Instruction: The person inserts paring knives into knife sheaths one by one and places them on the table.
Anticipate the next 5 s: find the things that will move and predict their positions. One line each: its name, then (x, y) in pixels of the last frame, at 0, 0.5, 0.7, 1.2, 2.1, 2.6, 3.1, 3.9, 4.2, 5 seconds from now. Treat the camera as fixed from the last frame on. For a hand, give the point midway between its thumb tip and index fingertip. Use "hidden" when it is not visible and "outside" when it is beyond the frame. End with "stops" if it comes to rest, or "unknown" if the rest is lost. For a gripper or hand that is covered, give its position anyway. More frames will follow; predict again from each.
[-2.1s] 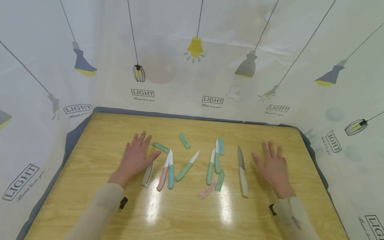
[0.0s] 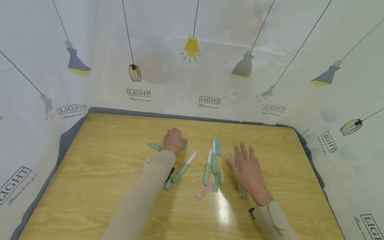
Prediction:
green knife sheath: (184, 145) (182, 137) (182, 137) (172, 141) (170, 147) (170, 147) (173, 148) (176, 148) stops
green paring knife: (184, 167) (184, 167) (184, 167) (184, 167) (190, 168) (193, 167) (193, 167) (193, 175) stops
left hand: (183, 138) (182, 141) (183, 135) (175, 137) (172, 142) (173, 143) (176, 143) (179, 144) (179, 144) (182, 147)

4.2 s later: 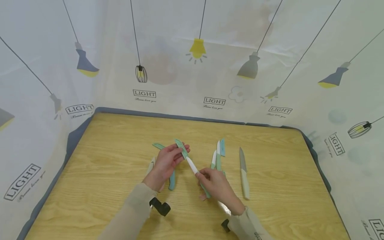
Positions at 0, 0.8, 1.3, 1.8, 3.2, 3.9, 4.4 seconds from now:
green knife sheath: (182, 149) (184, 150) (185, 151) (187, 151) (189, 152) (191, 154) (191, 155)
left hand: (184, 144) (187, 147) (188, 149) (189, 149) (191, 148) (193, 150) (193, 152)

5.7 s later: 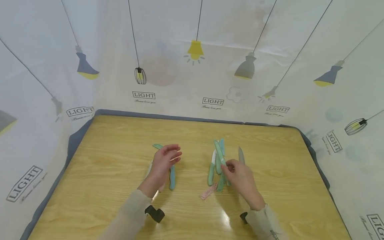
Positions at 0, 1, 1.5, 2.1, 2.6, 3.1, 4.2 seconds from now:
green knife sheath: (219, 150) (256, 151) stops
green paring knife: (225, 166) (260, 163) stops
cream knife sheath: (149, 171) (149, 171) (149, 171) (149, 171) (149, 171) (149, 175) (151, 161)
left hand: (179, 147) (153, 142) (149, 142) (155, 149) (155, 157) (155, 162) (159, 152)
right hand: (223, 164) (257, 163) (259, 165) (261, 160) (260, 158) (256, 160) (241, 173)

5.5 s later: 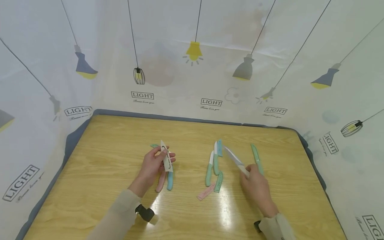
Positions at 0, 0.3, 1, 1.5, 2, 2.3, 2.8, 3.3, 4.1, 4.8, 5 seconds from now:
cream knife sheath: (166, 157) (169, 157) (172, 154) (168, 151) (169, 151) (169, 150) (170, 150) (170, 151) (175, 150) (180, 148) (182, 149)
cream-handled steel knife: (242, 168) (236, 169) (216, 172) (207, 176) (205, 176) (205, 176) (206, 176) (207, 176) (206, 176) (201, 175) (200, 175)
left hand: (169, 147) (171, 147) (174, 148) (170, 145) (170, 144) (170, 144) (171, 144) (172, 145) (177, 143) (182, 142) (185, 143)
right hand: (242, 168) (234, 168) (216, 173) (207, 177) (205, 178) (205, 178) (206, 178) (206, 178) (205, 178) (201, 176) (200, 175)

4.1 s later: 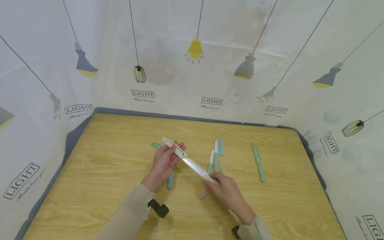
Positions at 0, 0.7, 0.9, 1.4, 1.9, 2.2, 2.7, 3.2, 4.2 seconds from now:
cream knife sheath: (175, 149) (180, 147) (182, 148) (185, 149) (187, 151) stops
cream-handled steel knife: (206, 175) (201, 174) (201, 174) (200, 173) (199, 171) (198, 170) (198, 169) (197, 169) (200, 168)
left hand: (177, 142) (183, 141) (185, 142) (187, 143) (189, 145) (190, 145) stops
right hand: (206, 177) (202, 175) (201, 174) (199, 173) (197, 170) (197, 169) (196, 169) (195, 168) (199, 169)

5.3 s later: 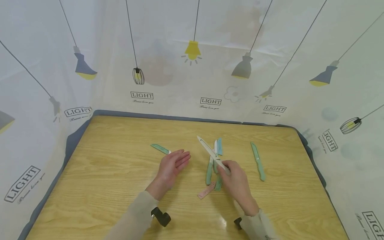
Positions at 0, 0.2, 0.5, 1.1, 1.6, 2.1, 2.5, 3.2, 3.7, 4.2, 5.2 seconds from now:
cream knife sheath: (208, 149) (217, 146) (232, 147) (240, 150) (240, 152) (240, 152) (243, 151) stops
cream-handled steel knife: (220, 164) (229, 161) (241, 163) (249, 165) (247, 165) (246, 166) (248, 164) stops
green knife sheath: (160, 149) (160, 149) (160, 149) (160, 149) (160, 149) (160, 149) (160, 149) (160, 149) (160, 149) (162, 149) (157, 140)
left hand: (184, 150) (180, 149) (177, 149) (174, 149) (174, 148) (173, 148) (171, 149) (161, 146) (158, 147) (162, 142) (160, 143)
right hand: (219, 163) (227, 161) (238, 161) (245, 160) (246, 162) (244, 167) (247, 165) (247, 165) (249, 160) (246, 160) (243, 161)

